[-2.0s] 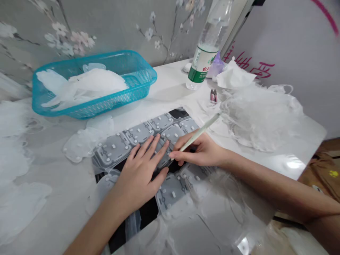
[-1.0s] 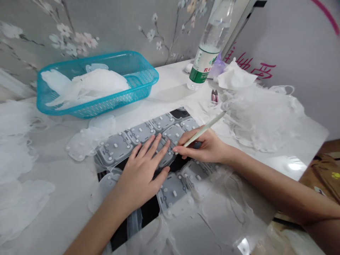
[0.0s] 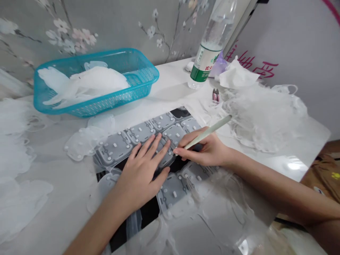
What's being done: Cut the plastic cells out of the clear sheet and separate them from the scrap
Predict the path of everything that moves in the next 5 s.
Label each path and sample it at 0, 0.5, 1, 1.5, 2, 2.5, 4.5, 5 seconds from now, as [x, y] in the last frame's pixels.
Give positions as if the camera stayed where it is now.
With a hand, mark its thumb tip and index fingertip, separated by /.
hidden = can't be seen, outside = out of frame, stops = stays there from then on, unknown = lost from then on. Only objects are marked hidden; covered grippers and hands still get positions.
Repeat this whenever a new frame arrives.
pale green craft knife: [203, 135] [201, 134] [203, 136] [211, 136] [164, 199] [165, 198] hidden hidden
clear plastic sheet of cells: [164, 163] [164, 163] [164, 163] [164, 163] [164, 163] [167, 168] [168, 171] [168, 171]
translucent plastic cell: [105, 192] [105, 192] [105, 192] [105, 192] [113, 208] [103, 203] [72, 155] [65, 158]
left hand: [167, 166]/[170, 142] [167, 165]/[171, 142] [168, 166]/[171, 143] [129, 170]/[129, 138] [120, 220]/[111, 185] [93, 211]/[104, 207] [57, 167]/[49, 155] [68, 178]/[70, 166]
right hand: [176, 154]/[181, 158] [175, 159]/[180, 158] [176, 155]/[180, 159] [180, 141]/[179, 141] [140, 207]/[138, 197] [142, 192]/[136, 201] unknown

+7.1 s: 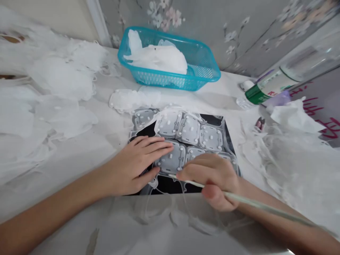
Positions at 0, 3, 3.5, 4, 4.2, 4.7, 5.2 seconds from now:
pale green craft knife: [244, 200] [233, 179] [229, 198] [232, 199] [233, 203] [233, 201] [237, 195]
right hand: [206, 200]/[186, 190] [187, 175]/[185, 182] [181, 174]/[176, 182] [177, 175]/[177, 184] [173, 178]/[173, 183] [173, 175]/[183, 187] [177, 174]/[193, 187]

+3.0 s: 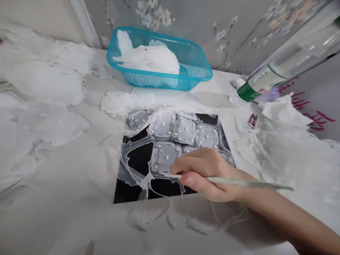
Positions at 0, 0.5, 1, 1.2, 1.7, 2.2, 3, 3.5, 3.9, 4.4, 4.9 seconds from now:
pale green craft knife: [228, 181] [225, 201] [228, 201] [229, 206] [229, 203] [234, 197] [231, 184] [231, 180] [232, 180] [233, 186] [231, 177]
right hand: [182, 181]/[182, 187] [177, 179]/[173, 186] [173, 180]/[174, 188] [169, 183]/[170, 187] [169, 180]/[180, 191] [173, 179]/[190, 190] [174, 181]/[187, 189] [173, 181]/[190, 188] [174, 185]/[195, 188] [175, 187]/[198, 187] [177, 182]/[197, 187]

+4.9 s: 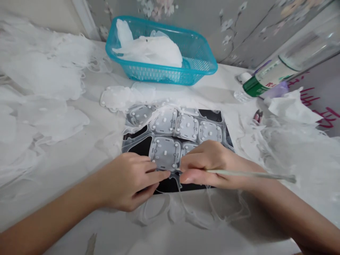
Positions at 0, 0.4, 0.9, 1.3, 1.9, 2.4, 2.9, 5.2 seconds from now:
pale green craft knife: [236, 174] [244, 165] [235, 172] [235, 176] [239, 178] [235, 168] [238, 179] [177, 168]
left hand: [158, 181]/[170, 176] [157, 180]/[169, 176] [157, 180]/[169, 177] [157, 181]/[168, 177] [158, 181]/[170, 177] [158, 180]/[169, 177] [156, 181]/[170, 177] [143, 179]/[138, 191]
right hand: [179, 179]/[200, 183] [185, 173]/[195, 179] [180, 176]/[197, 182] [180, 181]/[192, 183] [178, 187]/[200, 185] [180, 180]/[202, 181] [178, 188]/[199, 185] [162, 174]/[169, 167]

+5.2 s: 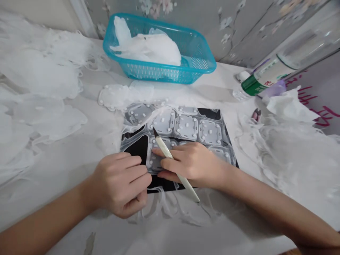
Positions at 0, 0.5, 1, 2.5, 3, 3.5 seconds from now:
pale green craft knife: [175, 166] [173, 167] [193, 163] [242, 204] [240, 209] [247, 211]
right hand: [160, 173]/[167, 166] [168, 162]/[165, 162] [169, 159]/[169, 157] [189, 176]/[186, 177] [188, 179]/[183, 177] [188, 177]/[189, 184]

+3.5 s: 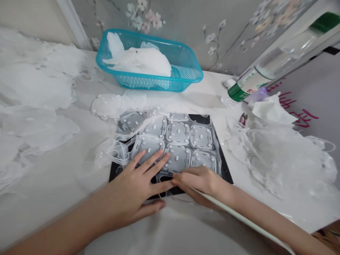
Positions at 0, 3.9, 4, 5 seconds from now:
pale green craft knife: [234, 214] [232, 187] [232, 186] [236, 186]
left hand: [166, 204]/[179, 179] [162, 164]/[177, 145] [162, 165]/[177, 145] [170, 178]/[178, 146]

